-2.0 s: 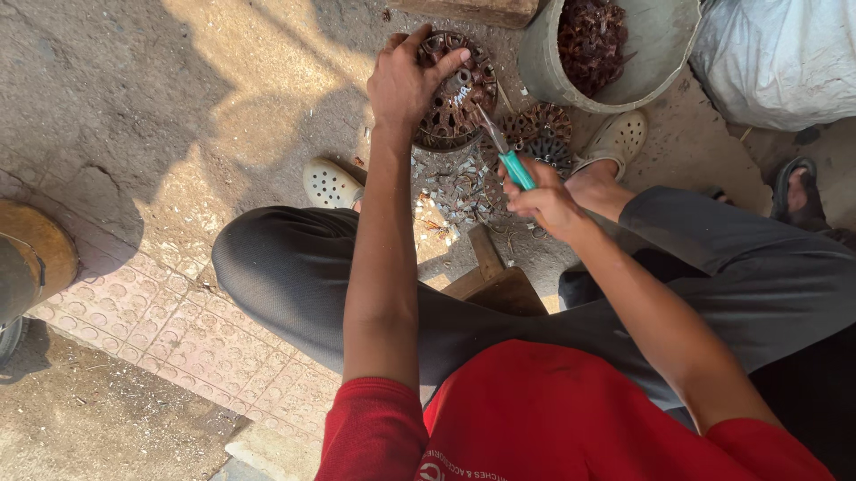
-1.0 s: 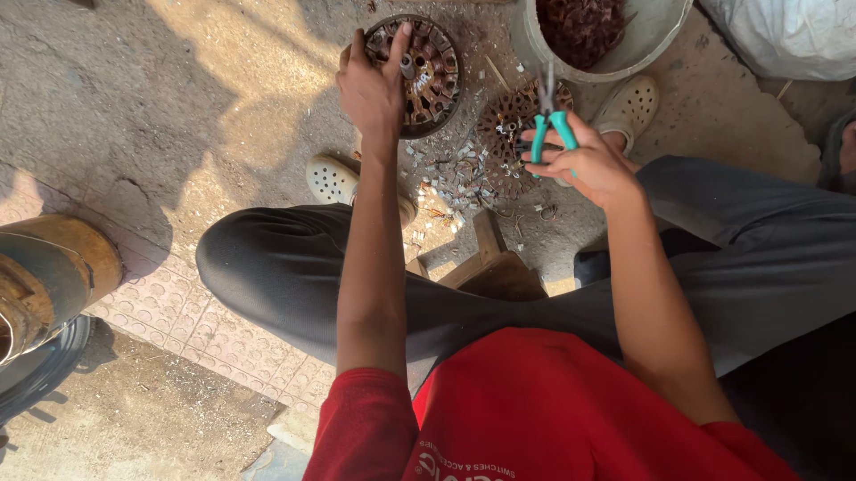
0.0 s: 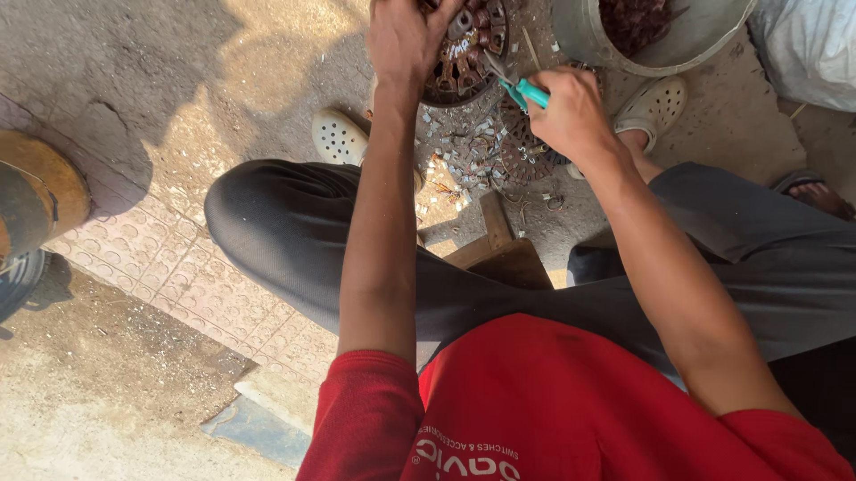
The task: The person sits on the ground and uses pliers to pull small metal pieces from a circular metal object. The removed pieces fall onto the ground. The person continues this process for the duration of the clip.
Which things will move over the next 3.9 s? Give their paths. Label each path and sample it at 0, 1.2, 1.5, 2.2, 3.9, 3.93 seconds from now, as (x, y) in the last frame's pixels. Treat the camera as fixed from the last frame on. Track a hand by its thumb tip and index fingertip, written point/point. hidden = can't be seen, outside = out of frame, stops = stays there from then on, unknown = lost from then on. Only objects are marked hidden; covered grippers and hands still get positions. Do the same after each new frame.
teal-handled pliers: (515, 87) (503, 122) (537, 165) (562, 116) (510, 105) (509, 106)
round slotted metal motor stator: (459, 44) (474, 41) (469, 37) (474, 30) hidden hidden
left hand: outside (502, 8)/outside outside outside/(482, 31) unknown
right hand: (526, 97)/(530, 79) (507, 149)/(487, 142) (530, 208)/(500, 186) (551, 158)/(544, 121) (508, 130)/(496, 123) (507, 136)/(491, 121)

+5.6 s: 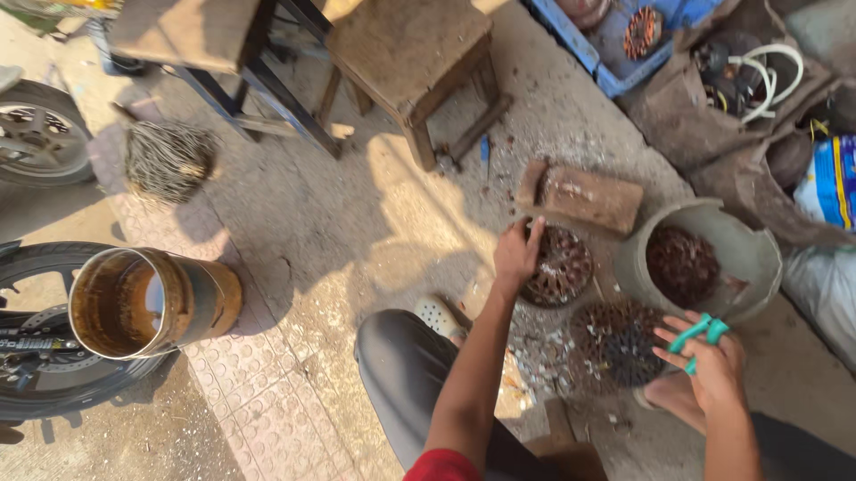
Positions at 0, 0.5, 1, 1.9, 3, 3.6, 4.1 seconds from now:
teal-handled pliers: (709, 325) (664, 318) (628, 310) (605, 358) (554, 300) (562, 304) (587, 311)
round slotted metal motor stator: (555, 263) (560, 254) (551, 256) (548, 268) (533, 258) (535, 259) (550, 266)
left hand: (543, 218)/(529, 217) (563, 223)/(524, 223) (562, 219)/(541, 218) (529, 229)/(512, 223) (528, 225)/(509, 220) (532, 222)/(512, 219) (538, 231)/(521, 226)
right hand: (683, 341)/(685, 312) (628, 312)/(614, 309) (609, 329)/(587, 326) (603, 379)/(596, 355) (557, 314)/(560, 317) (571, 344)/(568, 321) (600, 342)/(599, 313)

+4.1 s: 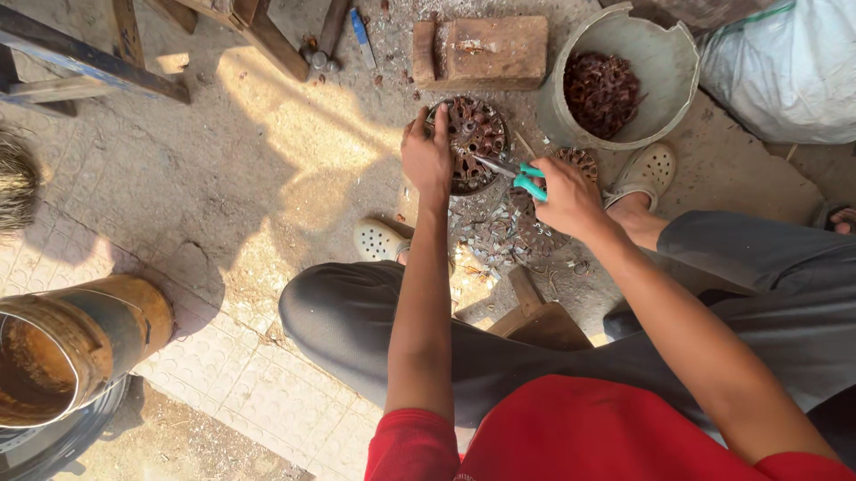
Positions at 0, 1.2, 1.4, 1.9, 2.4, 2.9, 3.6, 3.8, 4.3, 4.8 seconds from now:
teal-handled pliers: (516, 175) (509, 200) (521, 214) (611, 166) (525, 197) (515, 192) (508, 189) (510, 190) (516, 177) (604, 176)
left hand: (441, 106)/(423, 107) (442, 109)/(423, 110) (441, 109)/(421, 111) (447, 108)/(422, 108) (462, 112)/(435, 99) (462, 115)/(436, 103) (466, 115)/(448, 103) (468, 112)/(446, 100) (458, 106)/(435, 96) (462, 106)/(438, 99)
right hand: (536, 200)/(528, 172) (521, 220)/(508, 220) (531, 236)/(521, 242) (607, 185)/(597, 176) (534, 229)/(517, 210) (538, 212)/(529, 205) (527, 220)/(498, 202) (530, 214)/(508, 213) (533, 190)/(533, 174) (584, 202)/(577, 185)

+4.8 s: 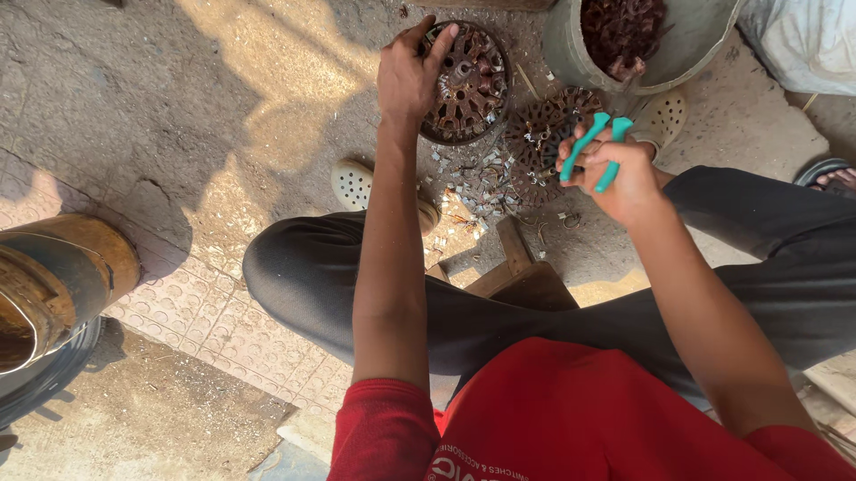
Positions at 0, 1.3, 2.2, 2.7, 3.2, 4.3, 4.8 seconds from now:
teal-handled pliers: (611, 124) (567, 227) (613, 193) (532, 98) (544, 99) (521, 108) (535, 90)
left hand: (455, 28)/(427, 15) (491, 120)/(502, 83) (601, 84)/(588, 65) (389, 61)/(366, 52) (425, 35)/(413, 30) (421, 30)/(420, 29) (450, 35)/(420, 32)
right hand: (586, 154)/(580, 133) (577, 253)/(568, 211) (599, 239)/(572, 200) (549, 119)/(539, 89) (577, 112)/(552, 84) (545, 143)/(526, 131) (567, 79)/(564, 60)

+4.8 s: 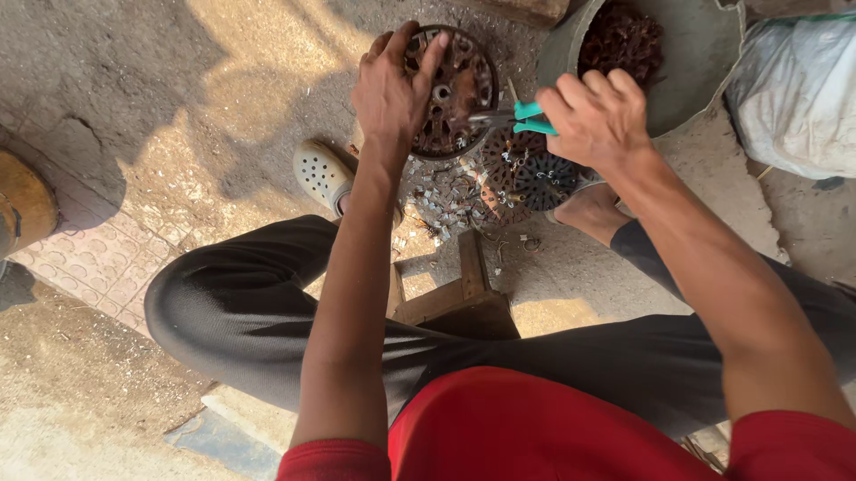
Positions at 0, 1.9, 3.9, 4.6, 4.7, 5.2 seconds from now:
teal-handled pliers: (518, 118) (509, 167) (704, 150) (478, 183) (517, 156) (508, 269)
round slotted metal motor stator: (444, 91) hidden hidden (426, 160) (436, 189) (483, 244)
right hand: (551, 114)/(552, 95) (525, 190)/(533, 192) (632, 186)/(654, 133) (498, 209)/(513, 188) (482, 201)/(493, 187) (491, 286)/(508, 274)

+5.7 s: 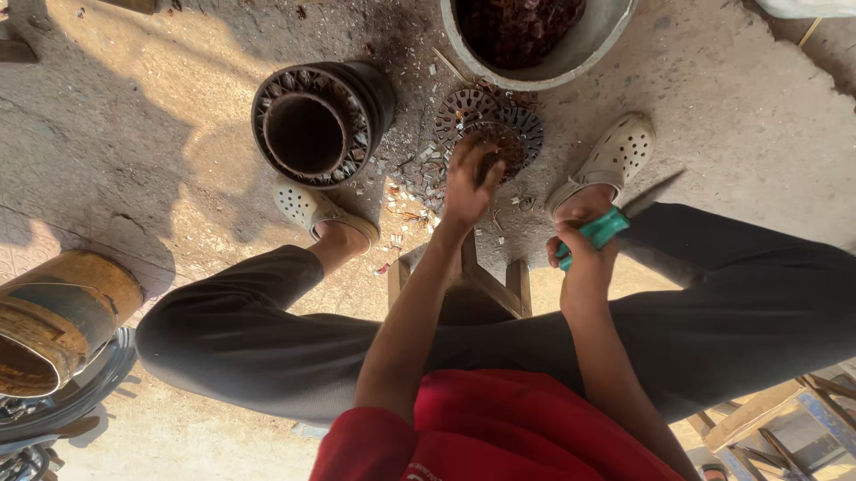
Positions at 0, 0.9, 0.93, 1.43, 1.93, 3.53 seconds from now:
teal-handled pliers: (617, 219) (270, 5) stops
round slotted metal motor stator: (490, 151) (133, 290) (133, 290) hidden hidden hidden
left hand: (496, 155)/(478, 148) outside/(233, 431) outside/(260, 375) unknown
right hand: (560, 229)/(575, 214) (299, 443)/(258, 431) outside/(201, 461) outside/(680, 194) unknown

